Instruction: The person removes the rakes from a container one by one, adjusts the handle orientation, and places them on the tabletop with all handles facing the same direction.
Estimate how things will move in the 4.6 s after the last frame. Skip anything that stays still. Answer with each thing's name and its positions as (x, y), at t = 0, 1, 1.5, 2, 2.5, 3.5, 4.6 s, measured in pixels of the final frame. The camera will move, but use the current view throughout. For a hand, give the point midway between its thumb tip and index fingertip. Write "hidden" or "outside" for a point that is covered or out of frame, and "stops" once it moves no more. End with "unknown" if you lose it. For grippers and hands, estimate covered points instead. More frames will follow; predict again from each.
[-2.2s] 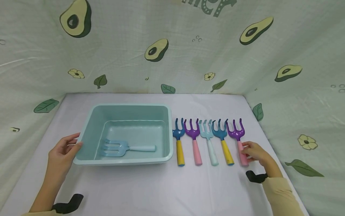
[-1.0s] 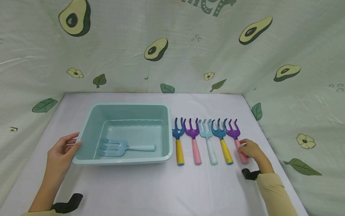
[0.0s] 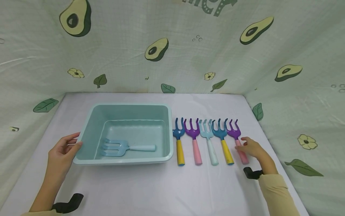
right hand: (243, 145) (224, 131) (205, 124) (180, 121) (156, 125) (130, 137) (131, 153)

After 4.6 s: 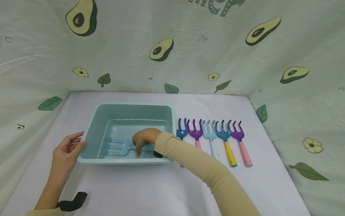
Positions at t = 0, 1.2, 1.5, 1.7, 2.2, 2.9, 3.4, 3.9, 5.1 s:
light blue rake: (132, 148) (130, 156) (131, 156) (131, 154) (131, 139) (148, 123) (177, 120) (209, 129) (253, 138)
right hand: (135, 153) (135, 161) (137, 160) (137, 159) (138, 144) (154, 130) (182, 129) (214, 137) (258, 147)

